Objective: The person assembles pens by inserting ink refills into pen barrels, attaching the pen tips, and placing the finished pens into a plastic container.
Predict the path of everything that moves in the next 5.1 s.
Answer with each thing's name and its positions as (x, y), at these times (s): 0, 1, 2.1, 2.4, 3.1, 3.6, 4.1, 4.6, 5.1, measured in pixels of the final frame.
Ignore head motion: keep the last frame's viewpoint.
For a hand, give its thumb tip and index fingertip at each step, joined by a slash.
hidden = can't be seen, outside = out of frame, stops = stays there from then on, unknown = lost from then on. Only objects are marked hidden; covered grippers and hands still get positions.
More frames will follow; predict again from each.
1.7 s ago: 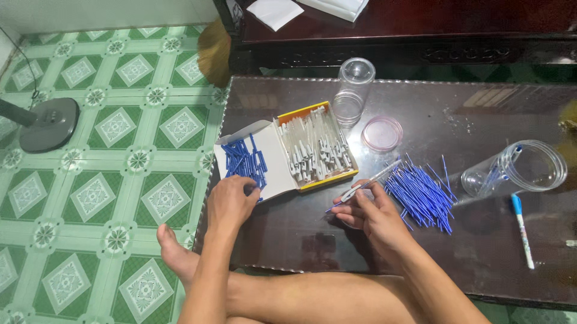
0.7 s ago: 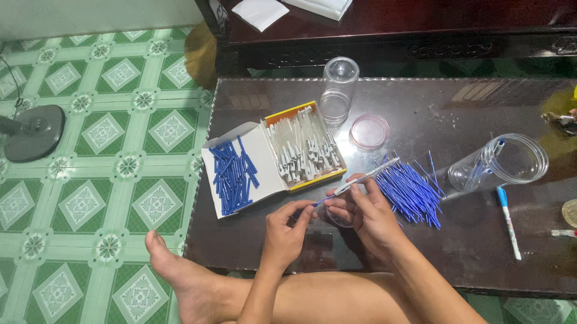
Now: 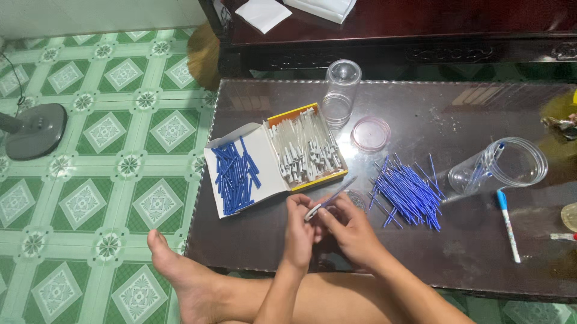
clear pen barrel with white clip: (330, 199) (331, 202) (333, 200) (332, 201) (405, 167) hidden hidden hidden hidden
left hand: (304, 209)/(308, 205) (309, 228)/(318, 231) (314, 228)/(318, 226) (315, 229)/(318, 227) (326, 232)/(320, 220) (324, 229)/(324, 225) (325, 223)/(322, 222) (328, 223)/(319, 230) (327, 222)/(320, 228)
right hand: (319, 211)/(313, 208) (323, 215)/(316, 212) (329, 208)/(326, 205) (329, 211)/(324, 207) (396, 173)/(390, 170) (391, 172)/(385, 172) (310, 144)/(315, 141) (382, 167)/(378, 155) (408, 176)/(410, 178)

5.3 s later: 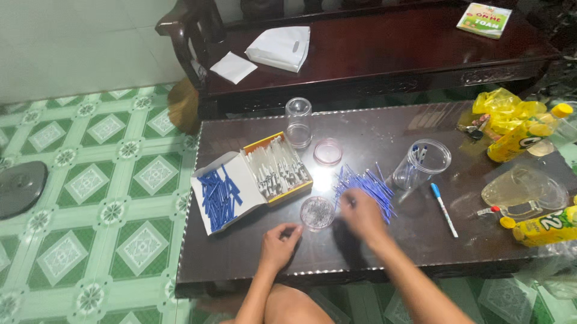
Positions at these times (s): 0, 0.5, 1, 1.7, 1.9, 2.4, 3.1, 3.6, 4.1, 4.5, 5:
blue ink refill: hidden (258, 222) (290, 202) (297, 216) (299, 212) (290, 215) (267, 210) (278, 211) (295, 215) (298, 215) (301, 208)
clear pen barrel with white clip: hidden hidden hidden hidden hidden hidden hidden (302, 187) (335, 191) (339, 189) (320, 198)
left hand: (301, 227)/(298, 230) (260, 225)/(268, 221) (293, 191)/(296, 192) (303, 211)/(306, 213) (304, 208)/(307, 211) (297, 206)/(300, 206) (274, 199)/(278, 203) (284, 202)/(287, 206) (302, 209)/(304, 214) (303, 209)/(305, 215) (293, 207)/(292, 207)
right hand: (342, 201)/(340, 201) (277, 167)/(276, 173) (318, 204)/(320, 199) (328, 205)/(326, 203) (326, 202)/(324, 201) (305, 207)/(304, 204) (283, 167)/(288, 169) (301, 181)/(298, 180) (327, 198)/(326, 196) (330, 197)/(329, 193) (312, 206)/(312, 203)

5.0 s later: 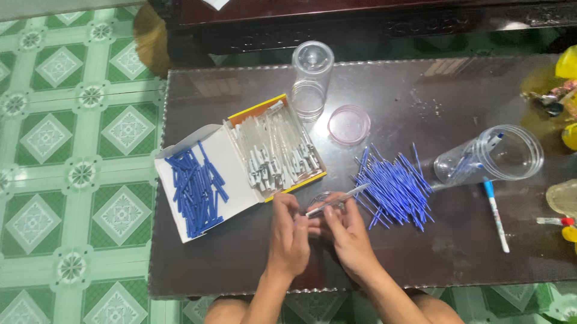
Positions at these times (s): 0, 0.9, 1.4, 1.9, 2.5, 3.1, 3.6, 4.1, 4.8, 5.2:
blue ink refill: (311, 212) (317, 206) (318, 203) (325, 202) hidden hidden hidden hidden hidden hidden
clear pen barrel with white clip: (337, 200) (367, 184) (374, 182) (376, 182) (342, 197) (350, 191) hidden hidden hidden hidden
blue pen plunger: hidden hidden (294, 212) (304, 211) (307, 216) (316, 215) hidden hidden hidden hidden
left hand: (300, 215)/(298, 210) (223, 196)/(220, 199) (282, 219)/(289, 214) (291, 218)/(299, 216) (308, 221)/(310, 215) (322, 231)/(311, 212) (295, 214)/(292, 207) (203, 202)/(188, 196) (254, 210)/(254, 204) (291, 207)/(302, 206)
right hand: (325, 210)/(325, 202) (354, 193)/(357, 188) (363, 189)/(366, 185) (363, 189)/(365, 184) (330, 204)/(331, 199) (341, 197)/(340, 197) (418, 172)/(402, 170) (354, 198)/(353, 191) (371, 196)/(366, 192) (324, 215)/(323, 208)

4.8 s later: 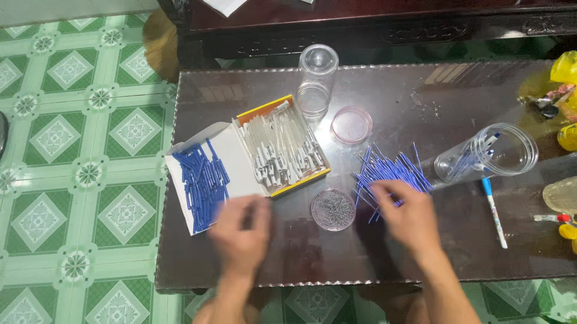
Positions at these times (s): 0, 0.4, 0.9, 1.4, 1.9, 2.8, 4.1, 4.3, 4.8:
blue ink refill: hidden (287, 206) (298, 215) (312, 219) (311, 220) (299, 215) (296, 215) (304, 221) (307, 223)
clear pen barrel with white clip: hidden hidden hidden hidden hidden hidden (337, 181) (353, 194) (345, 195)
left hand: (261, 204)/(261, 198) (297, 202)/(307, 203) (306, 209)/(316, 207) (320, 216)/(328, 216) (319, 216)/(328, 215) (305, 210)/(307, 218) (300, 212)/(307, 214) (308, 218)/(312, 218) (315, 217)/(318, 217)
right hand: (373, 193)/(369, 190) (328, 212)/(327, 205) (334, 205)/(330, 199) (340, 203)/(334, 200) (338, 204)/(333, 202) (311, 178)/(307, 173) (327, 169)/(336, 159) (352, 192)/(357, 183) (343, 197)/(347, 188)

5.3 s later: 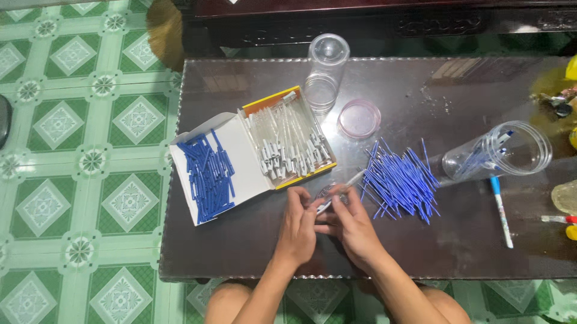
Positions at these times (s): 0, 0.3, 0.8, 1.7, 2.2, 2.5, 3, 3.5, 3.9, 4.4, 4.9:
blue ink refill: (317, 211) (320, 209) (325, 205) (339, 196) (342, 195) (337, 199) hidden hidden hidden hidden hidden
clear pen barrel with white clip: (340, 192) (351, 186) (369, 177) (380, 175) (384, 174) (374, 177) (363, 182) (357, 185) (350, 187) (352, 185) (377, 173)
blue pen plunger: hidden hidden hidden (323, 205) (325, 203) (323, 204) (322, 203) (320, 205) (314, 210) (319, 207) (341, 195)
left hand: (310, 205)/(309, 197) (310, 204)/(310, 193) (230, 189)/(223, 189) (310, 214)/(312, 210) (314, 211)/(317, 208) (316, 210)/(318, 207) (317, 209)/(318, 207) (319, 210)/(320, 207) (326, 214)/(318, 202) (319, 210)/(319, 209) (313, 207)/(313, 206)
right hand: (335, 197)/(329, 193) (347, 191)/(344, 187) (367, 182)/(364, 176) (376, 178)/(373, 176) (380, 177)/(376, 173) (371, 180)/(367, 176) (359, 186)/(355, 182) (353, 190)/(349, 186) (346, 193)/(341, 189) (349, 191)/(344, 186) (380, 177)/(372, 168)

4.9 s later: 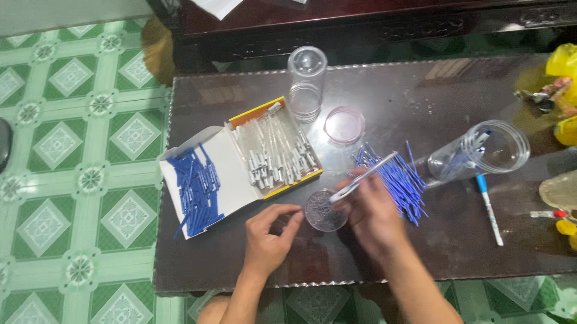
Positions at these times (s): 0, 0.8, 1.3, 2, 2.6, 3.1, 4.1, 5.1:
blue ink refill: hidden hidden hidden hidden (279, 211) (298, 223) (283, 209) (292, 222)
left hand: (300, 214)/(300, 213) (232, 191)/(232, 190) (205, 209)/(202, 207) (285, 205)/(294, 203) (284, 208)/(296, 200) (305, 218)/(313, 213) (286, 207)/(290, 214) (299, 217)/(303, 221)
right hand: (366, 181)/(358, 173) (295, 168)/(297, 161) (374, 194)/(383, 192) (314, 218)/(308, 210) (312, 211)/(313, 208) (325, 203)/(326, 202) (292, 158)/(300, 161) (331, 197)/(329, 194)

